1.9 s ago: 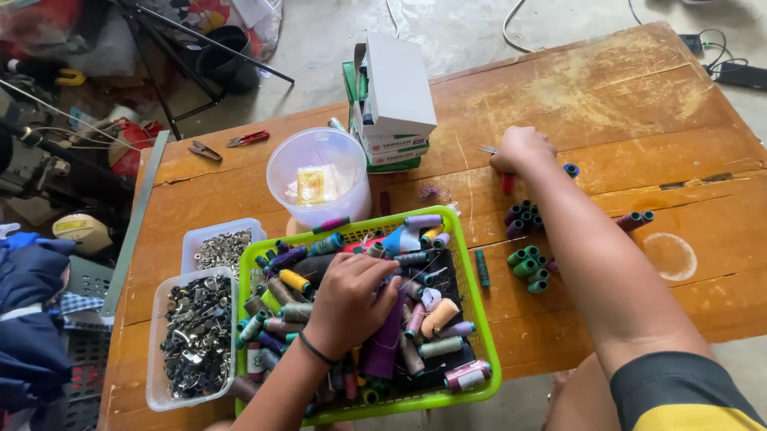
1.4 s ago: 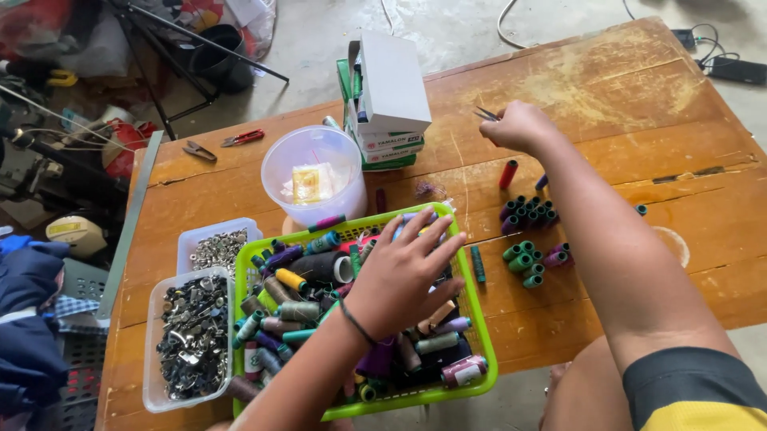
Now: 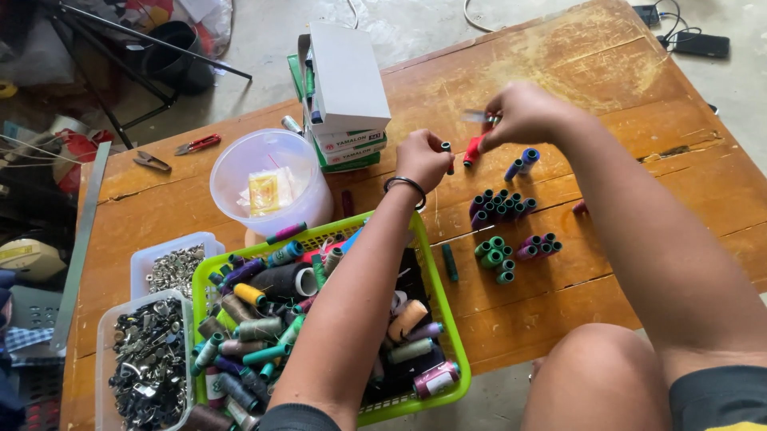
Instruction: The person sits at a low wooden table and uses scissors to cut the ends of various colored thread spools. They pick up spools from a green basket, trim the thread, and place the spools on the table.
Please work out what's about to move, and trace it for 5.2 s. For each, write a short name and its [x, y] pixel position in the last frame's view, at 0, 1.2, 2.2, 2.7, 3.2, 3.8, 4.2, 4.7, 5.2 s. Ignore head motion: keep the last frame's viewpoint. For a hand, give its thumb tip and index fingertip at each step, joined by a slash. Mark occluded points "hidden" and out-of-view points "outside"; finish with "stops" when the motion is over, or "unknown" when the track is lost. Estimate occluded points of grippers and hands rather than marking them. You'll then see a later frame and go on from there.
thread snips with red and green handles: [482, 117] [472, 146] [474, 126] [468, 125] [465, 128] [472, 126] [485, 133] hidden hidden
red thread spool: [473, 148] [471, 168] [467, 189] [467, 189] [467, 189] [467, 189] [467, 189] [467, 189] [471, 193]
thin dark red thread spool: [448, 157] [459, 170] [449, 159] [444, 153] [455, 163] [453, 161] [455, 163] [453, 160] [448, 155]
right hand: [475, 151]/[487, 142] [481, 175]/[483, 149] [471, 141]/[482, 136] [473, 144]/[477, 137] [469, 144]/[478, 143] [468, 148]/[475, 137] [485, 154]/[497, 146] [477, 175]/[469, 179] [463, 189]/[464, 200]

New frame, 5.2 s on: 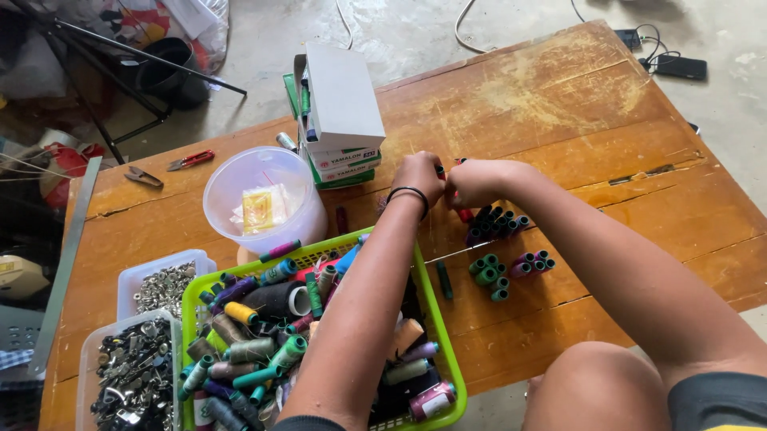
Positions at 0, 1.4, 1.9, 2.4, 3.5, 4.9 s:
thread snips with red and green handles: hidden hidden [489, 167] [476, 169] [474, 138] [413, 302]
red thread spool: [463, 212] [461, 181] stops
peach thread spool: [405, 335] [405, 335] [405, 335] [405, 335] [405, 335] [354, 424]
left hand: [442, 181]/[445, 177] [444, 179]/[448, 179] [446, 185]/[447, 176] [436, 182]/[438, 177] [431, 201]/[424, 194] [403, 357]/[393, 313]
right hand: [455, 205]/[456, 216] [466, 182]/[459, 174] [485, 139]/[483, 134] [496, 181]/[487, 167] [484, 168]/[486, 136] [380, 349]/[400, 336]

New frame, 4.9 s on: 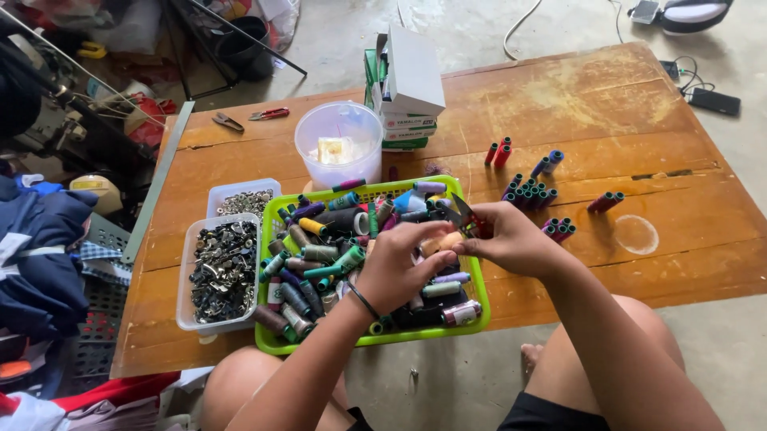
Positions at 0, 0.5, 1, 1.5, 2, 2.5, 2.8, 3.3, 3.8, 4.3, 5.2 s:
thread snips with red and green handles: [467, 218] [448, 212] [437, 223] [428, 224] [425, 224] [441, 210] [450, 219] [437, 235] [476, 211] [470, 221] [521, 220]
peach thread spool: [443, 244] [374, 223] [373, 230] stops
large neon pink thread cone: hidden hidden hidden hidden [400, 200] [415, 210] [416, 205] [421, 218] [434, 216] stops
green thread spool: hidden hidden hidden hidden hidden hidden hidden hidden hidden [433, 227] [511, 224]
left hand: [455, 256]/[452, 222] [378, 232]/[380, 220] [357, 204]/[359, 202] [385, 215]/[390, 199] [372, 220]/[376, 211] [393, 213]/[404, 200] [391, 206]/[392, 188] [383, 232]/[392, 216] [413, 223]/[403, 166] [431, 244]/[432, 196] [432, 228]/[437, 222]
right hand: [438, 248]/[454, 241] [444, 235]/[445, 229] [429, 232]/[429, 221] [422, 234]/[422, 224] [423, 236]/[424, 225] [408, 227]/[410, 185] [429, 226]/[423, 195] [428, 246]/[427, 210] [444, 208]/[442, 194] [438, 225]/[431, 207] [524, 227]/[519, 209]

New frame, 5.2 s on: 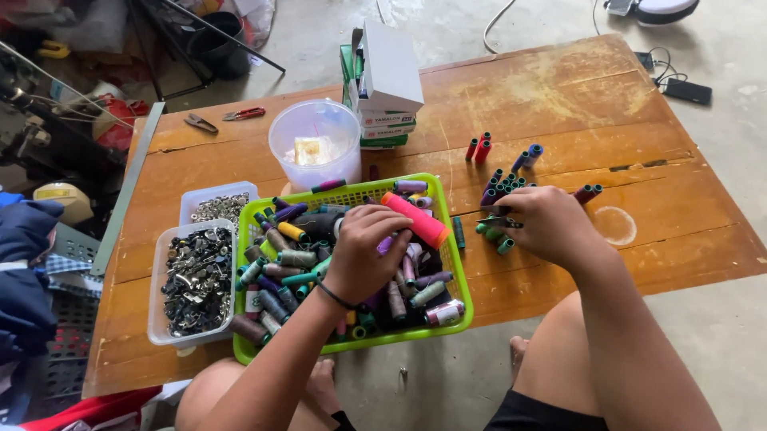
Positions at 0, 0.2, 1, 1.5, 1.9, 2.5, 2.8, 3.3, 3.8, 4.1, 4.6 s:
thread snips with red and green handles: [499, 219] [490, 218] [472, 222] [483, 216] [438, 224] [416, 243] [431, 199] [424, 194] [408, 198] [428, 179] [455, 186]
large neon pink thread cone: [415, 219] [415, 219] [415, 219] [415, 219] [406, 215] [360, 256] [320, 278] stops
lavender thread spool: hidden hidden hidden hidden hidden hidden hidden hidden hidden [428, 181] [402, 189]
left hand: [410, 232]/[414, 226] [398, 230]/[403, 224] [400, 234]/[404, 228] [396, 229]/[401, 224] [375, 217]/[381, 209] [361, 213]/[367, 193] [341, 220]/[351, 198] [369, 219]/[368, 197] [374, 223]/[374, 203] [374, 217]/[373, 197] [377, 199]/[377, 179]
right hand: [502, 227]/[496, 208] [495, 235]/[494, 217] [489, 236]/[487, 220] [486, 233]/[483, 210] [416, 241]/[422, 208] [381, 257]/[384, 244] [433, 209]/[422, 193] [430, 202]/[419, 184] [428, 207]/[412, 195] [423, 191]/[420, 183] [416, 201]/[416, 175]

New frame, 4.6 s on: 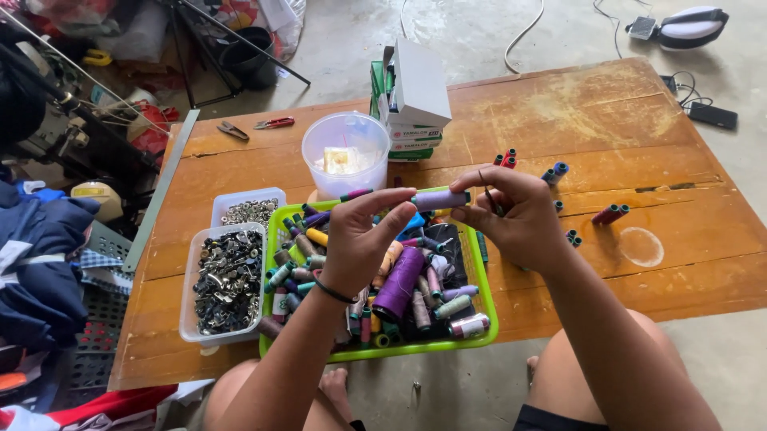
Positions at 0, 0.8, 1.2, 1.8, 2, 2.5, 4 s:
thread snips with red and green handles: [491, 199] [476, 220] [479, 219] [516, 193] [488, 213] hidden [490, 191]
lavender thread spool: [439, 200] [427, 199] [424, 199] [430, 203] [432, 210] [419, 220] [499, 202]
left hand: [414, 208]/[415, 189] [416, 211]/[411, 189] [412, 211]/[408, 189] [416, 208]/[413, 190] [417, 199]/[417, 191] [404, 197]/[413, 217] [435, 251]/[436, 239]
right hand: [451, 212]/[453, 187] [460, 235]/[458, 208] [474, 235]/[474, 213] [478, 211]/[484, 196] [445, 221]/[439, 191] [437, 228]/[418, 220] [502, 204]/[504, 198]

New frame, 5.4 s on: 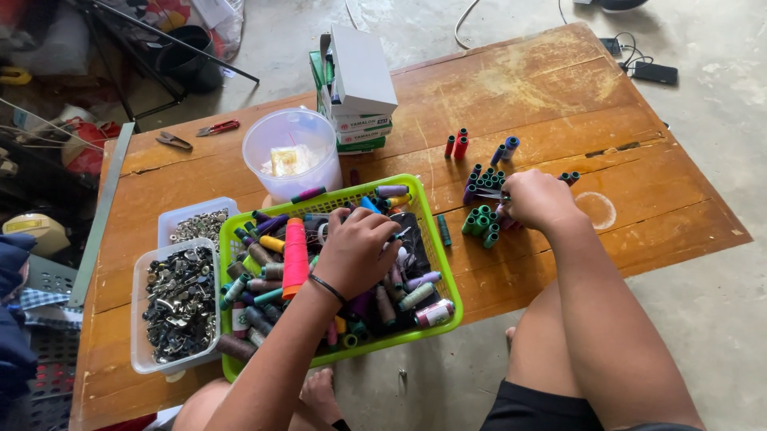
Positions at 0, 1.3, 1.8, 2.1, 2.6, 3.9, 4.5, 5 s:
thread snips with red and green handles: [494, 195] hidden [397, 189] [404, 194] [425, 196] [451, 236] [431, 223] [441, 187]
lavender thread spool: [391, 190] hidden [389, 181] [374, 211] [381, 212] [398, 201] [374, 198] [376, 199]
left hand: [397, 244]/[397, 233] [371, 234]/[370, 216] [363, 216]/[362, 201] [377, 208]/[377, 198] [386, 219]/[376, 200] [375, 210]/[373, 184] [364, 206]/[360, 191] [369, 209]/[363, 197]
right hand: [507, 209]/[509, 205] [402, 200]/[374, 194] [395, 196]/[388, 176] [375, 210]/[377, 200] [393, 205]/[392, 208] [424, 206]/[412, 213] [429, 233]/[420, 217] [437, 211]/[442, 189]

